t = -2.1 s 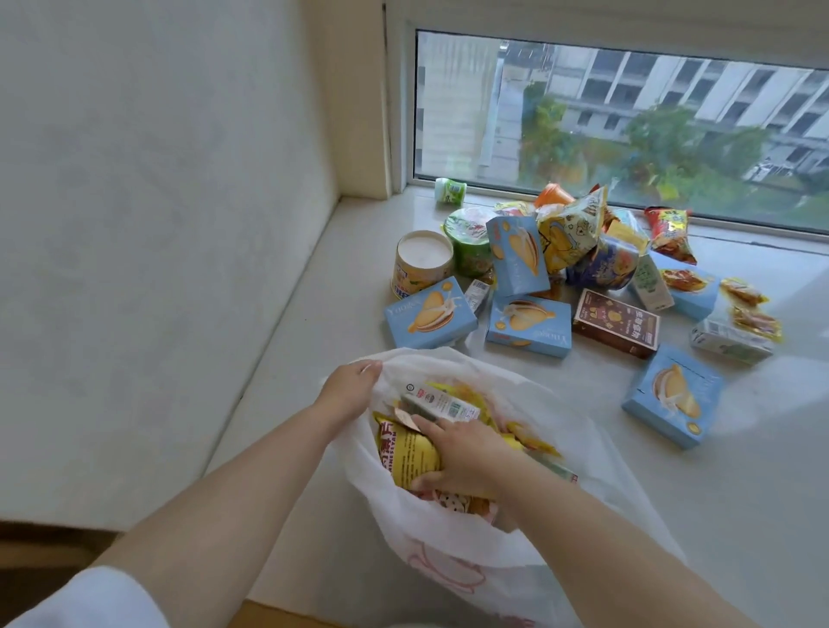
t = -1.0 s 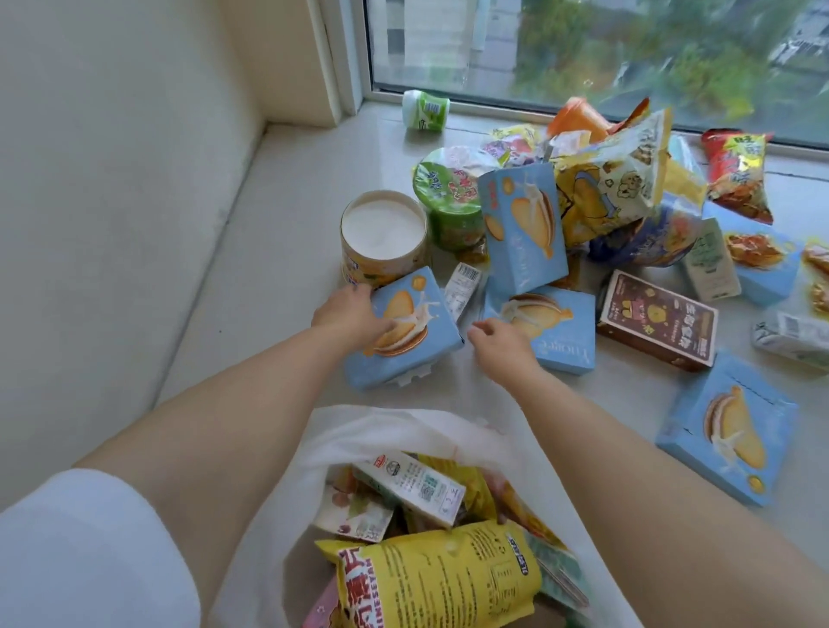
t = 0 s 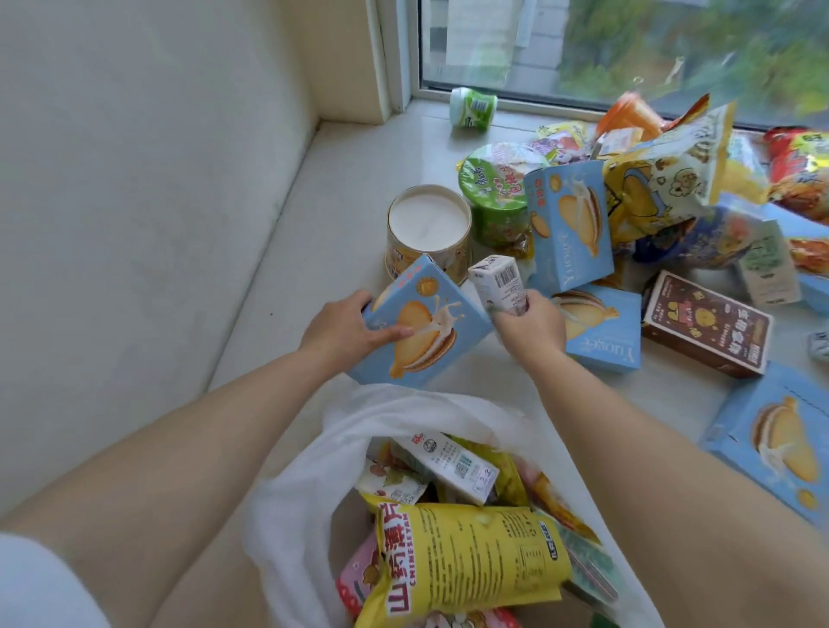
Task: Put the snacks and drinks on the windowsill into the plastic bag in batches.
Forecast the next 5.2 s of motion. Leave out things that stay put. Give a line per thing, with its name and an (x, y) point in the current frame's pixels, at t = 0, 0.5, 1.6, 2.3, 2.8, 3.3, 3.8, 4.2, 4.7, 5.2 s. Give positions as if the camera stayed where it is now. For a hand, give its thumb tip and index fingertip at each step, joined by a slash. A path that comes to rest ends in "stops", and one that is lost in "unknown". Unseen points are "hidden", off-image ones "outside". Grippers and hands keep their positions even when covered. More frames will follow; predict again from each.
white plastic bag: (434, 518) (434, 518) (434, 518) (494, 499) (472, 488) stops
blue Yuoger biscuit box: (420, 326) (481, 336) (496, 521) (512, 509) stops
small white milk carton: (500, 286) (621, 498) (709, 505) (648, 500) (419, 581) (404, 621) stops
blue Yuoger biscuit box: (569, 224) (569, 224) (569, 224) (569, 224) (569, 224) (569, 224) (569, 224) (569, 224) (563, 227) (567, 289)
blue Yuoger biscuit box: (593, 324) (593, 324) (593, 324) (593, 324) (593, 324) (593, 324) (593, 324) (593, 324) (571, 327) (566, 376)
left hand: (413, 328)/(377, 321) (455, 341)/(403, 328) (505, 490)/(485, 446) (422, 414)/(427, 342) (369, 421)/(412, 356) (475, 410)/(473, 389) (674, 387)/(670, 347) (597, 286)/(557, 259) (559, 263)/(535, 269) (554, 297)/(543, 314)
right hand: (498, 308)/(505, 304) (599, 490)/(591, 468) (691, 493)/(703, 489) (631, 496)/(654, 487) (419, 614)/(440, 520) (590, 524)/(588, 479) (803, 455)/(785, 423) (728, 338)/(718, 323) (581, 357)/(602, 279) (571, 367)/(598, 370)

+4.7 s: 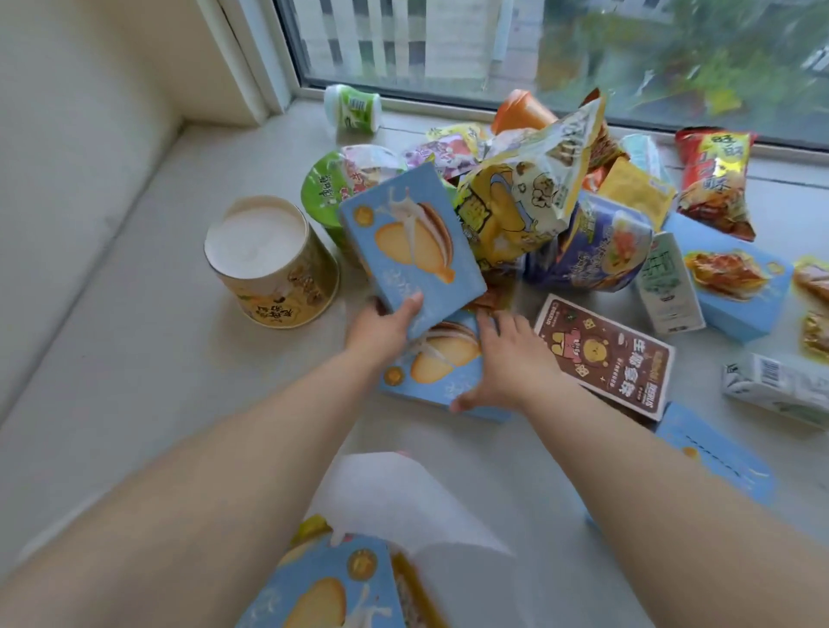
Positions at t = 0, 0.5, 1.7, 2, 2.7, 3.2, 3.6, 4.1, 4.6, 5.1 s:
white plastic bag: (389, 544) (389, 544) (389, 544) (389, 544) (389, 544) (364, 565) (368, 576) (376, 565) (355, 526) (332, 511)
blue Yuoger biscuit box: (413, 246) (399, 323) outside outside outside stops
blue Yuoger biscuit box: (443, 365) (438, 423) (411, 621) outside outside outside outside outside stops
left hand: (419, 289)/(403, 295) (401, 333)/(405, 351) outside outside outside outside outside outside outside outside
right hand: (446, 404)/(481, 306) (432, 418)/(478, 415) outside outside outside outside outside outside outside outside

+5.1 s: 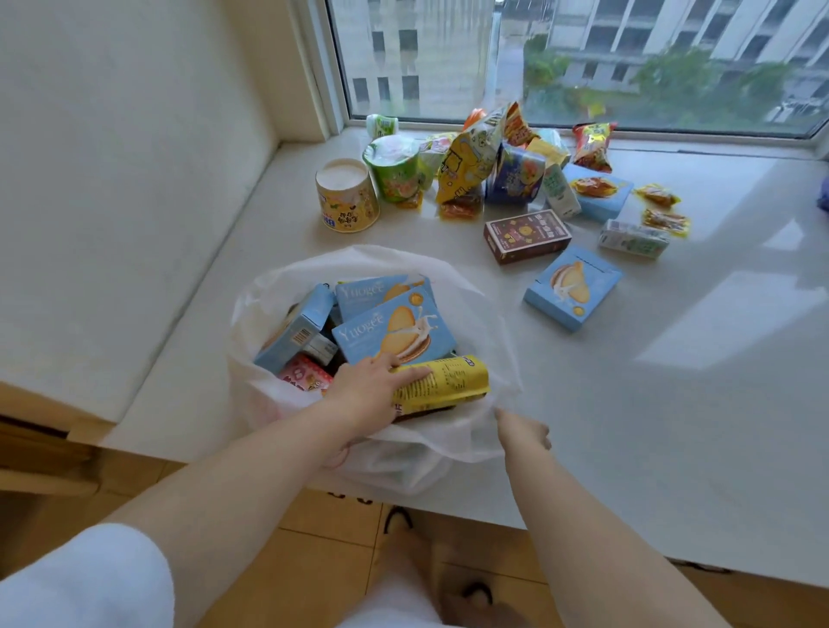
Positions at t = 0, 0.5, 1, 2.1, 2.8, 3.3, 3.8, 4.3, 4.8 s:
white plastic bag: (376, 369) (382, 362) (405, 358) stops
yellow yam chips bag: (434, 386) (442, 387) (448, 369) stops
small yellow and clear snack packets: hidden hidden hidden (415, 192) (416, 202) (395, 94) (390, 129) (389, 148) (397, 151)
small orange and yellow-green snack packets: (460, 208) (460, 208) (460, 208) (460, 208) (446, 230) (431, 111) (421, 151) stops
left hand: (394, 395)/(432, 358) (415, 411)/(434, 362) (472, 347)/(480, 322) (443, 209)/(430, 203) (405, 211)/(401, 210) (387, 108)/(382, 104) (388, 142)/(381, 149) (401, 147)/(379, 148) (403, 165)/(389, 153)
right hand: (493, 405)/(525, 427) (535, 373)/(524, 374) (559, 333)/(568, 327) (497, 215)/(494, 211) (450, 235)/(458, 228) (430, 117)/(437, 121) (428, 164)/(424, 166) (429, 165)/(426, 130) (430, 173)/(426, 140)

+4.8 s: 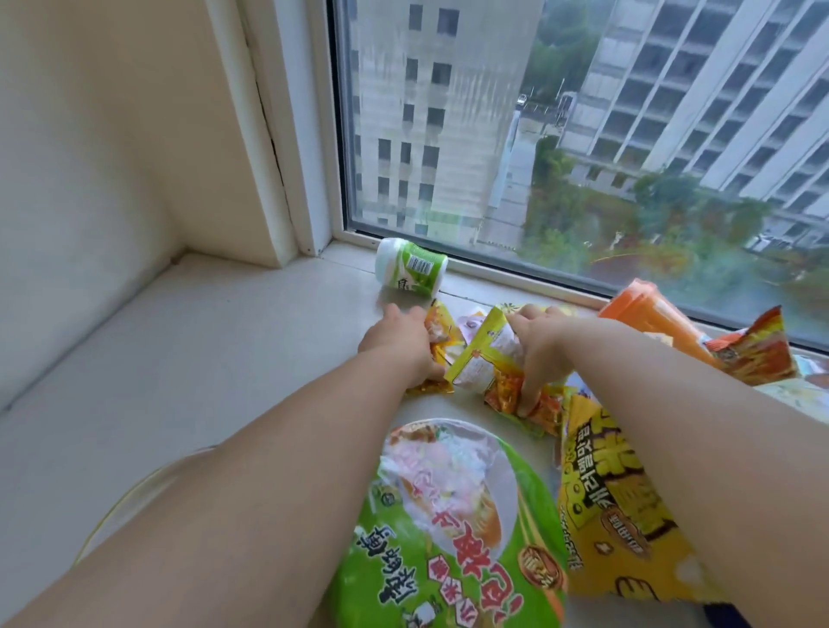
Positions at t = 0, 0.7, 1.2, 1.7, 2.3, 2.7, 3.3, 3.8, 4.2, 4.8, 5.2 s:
small yellow and clear snack packets: (439, 344) (470, 330) (405, 370) (443, 500) hidden hidden outside stops
small orange and yellow-green snack packets: (492, 363) (497, 381) (519, 394) hidden hidden hidden hidden hidden hidden hidden hidden
left hand: (445, 367)/(415, 323) (468, 350)/(449, 335) (402, 362)/(370, 353) unknown
right hand: (514, 412)/(503, 310) (511, 433)/(514, 357) (560, 440)/(553, 402) unknown

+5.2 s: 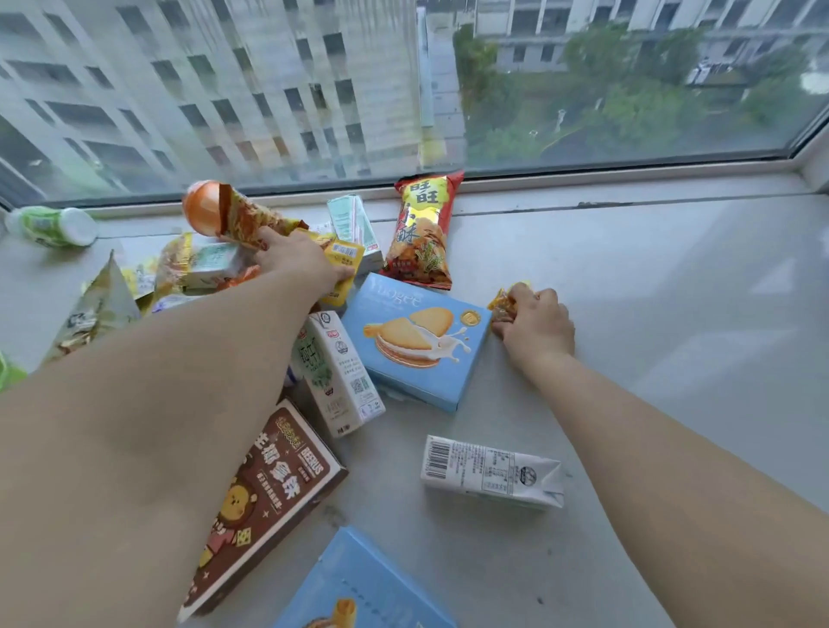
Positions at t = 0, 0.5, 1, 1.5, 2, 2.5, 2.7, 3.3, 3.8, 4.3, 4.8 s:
pair of small yellow snack packets: (506, 304) (413, 219) (400, 245) (409, 220) outside hidden hidden outside outside outside outside
red Want Want snack bag: (424, 229) (420, 224) (429, 215) (422, 201) (113, 612) hidden hidden outside outside outside outside
small clear packet of red snack: (381, 294) (332, 295) (283, 295) (191, 250) hidden hidden hidden hidden hidden hidden hidden
flat yellow snack pouch: (334, 265) (301, 271) (316, 303) (270, 255) hidden hidden hidden hidden hidden hidden hidden
orange snack pouch: (265, 290) (265, 290) (290, 270) (124, 334) hidden hidden hidden outside stops
left hand: (353, 264)/(289, 243) (306, 263)/(257, 249) (307, 318)/(291, 287) (252, 265)/(238, 245) outside unknown
right hand: (500, 317)/(511, 296) (392, 213)/(419, 231) (393, 264)/(407, 238) (393, 228)/(412, 220) unknown

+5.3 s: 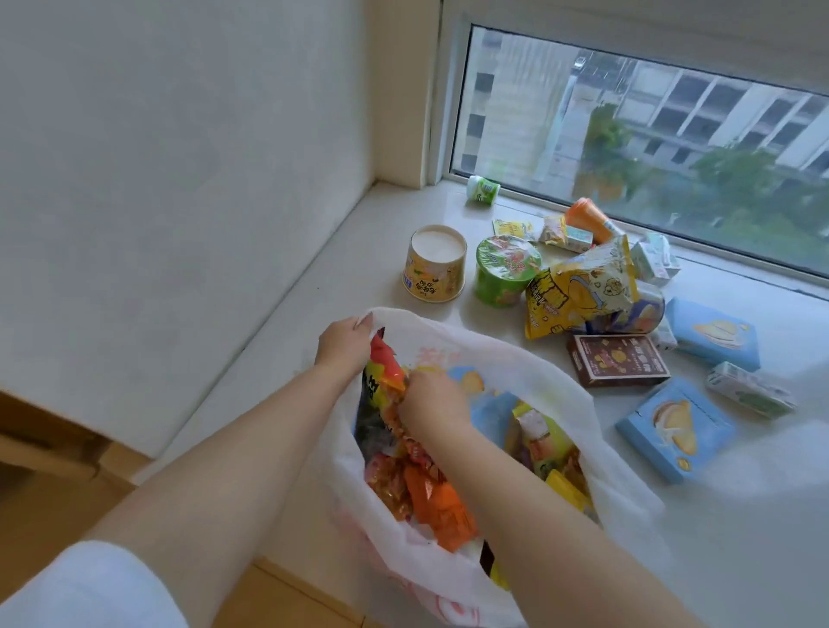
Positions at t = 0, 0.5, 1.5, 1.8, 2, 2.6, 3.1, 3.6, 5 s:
white plastic bag: (479, 473) (465, 480) (435, 458) stops
pair of small yellow snack packets: (455, 364) (403, 371) (439, 444) (439, 444) (439, 444) (439, 444) (439, 444) (439, 444) hidden
red Want Want snack bag: (391, 395) (395, 416) (373, 435) stops
yellow noodle cup: (435, 263) (435, 263) (435, 263) (435, 263) (438, 261) (431, 270) (423, 276) (421, 261) (475, 389)
green noodle cup: (506, 269) (506, 269) (506, 269) (506, 269) (501, 269) (489, 285) (487, 287) (486, 274) (571, 461)
left hand: (363, 311)/(367, 329) (371, 336)/(374, 354) (443, 266)/(438, 241) (465, 266)/(452, 218) (466, 270)/(451, 223) (460, 274)/(440, 231) (419, 237)/(406, 250) (409, 237)/(412, 254) (470, 415)/(476, 335)
right hand: (418, 393)/(411, 394) (388, 385)/(422, 397) (501, 281)/(506, 273) (480, 267)/(509, 233) (472, 265)/(508, 227) (489, 264)/(522, 267) (497, 271)/(487, 272) (505, 260)/(491, 266) (608, 447)/(588, 454)

